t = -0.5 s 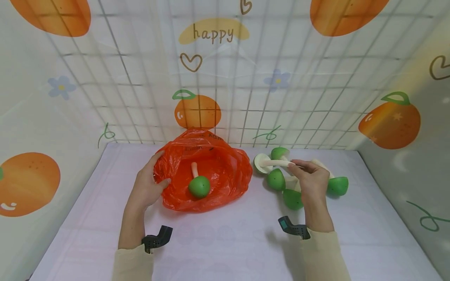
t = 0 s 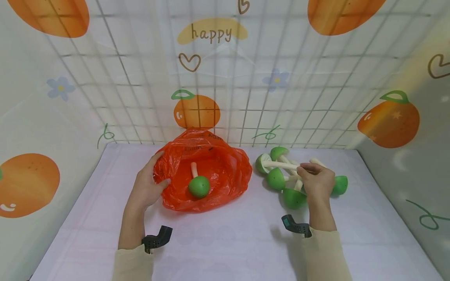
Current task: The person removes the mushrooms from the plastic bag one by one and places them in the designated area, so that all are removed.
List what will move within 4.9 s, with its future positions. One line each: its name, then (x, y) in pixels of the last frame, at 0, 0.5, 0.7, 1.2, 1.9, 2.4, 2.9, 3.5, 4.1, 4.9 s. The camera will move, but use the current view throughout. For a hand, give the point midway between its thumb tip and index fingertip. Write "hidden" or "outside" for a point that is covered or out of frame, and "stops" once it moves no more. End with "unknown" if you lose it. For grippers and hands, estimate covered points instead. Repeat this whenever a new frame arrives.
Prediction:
green-capped toy mushroom with white stem: (198, 184) (198, 184) (198, 184) (198, 184) (198, 184) (198, 184) (198, 184) (198, 184) (200, 181) (202, 176)
right hand: (310, 164) (312, 164) (313, 162) (301, 155) (259, 162) (233, 171) (217, 180) (216, 183) (217, 180) (223, 175)

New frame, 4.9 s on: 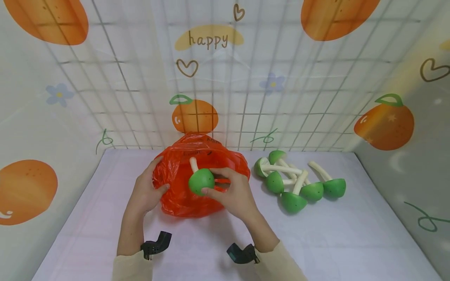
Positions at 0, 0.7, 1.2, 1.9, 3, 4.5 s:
green-capped toy mushroom with white stem: (200, 180) (208, 174) (228, 167) (265, 165) (320, 184) (327, 209)
right hand: (221, 179) (230, 174) (249, 168) (285, 166) (338, 186) (343, 210)

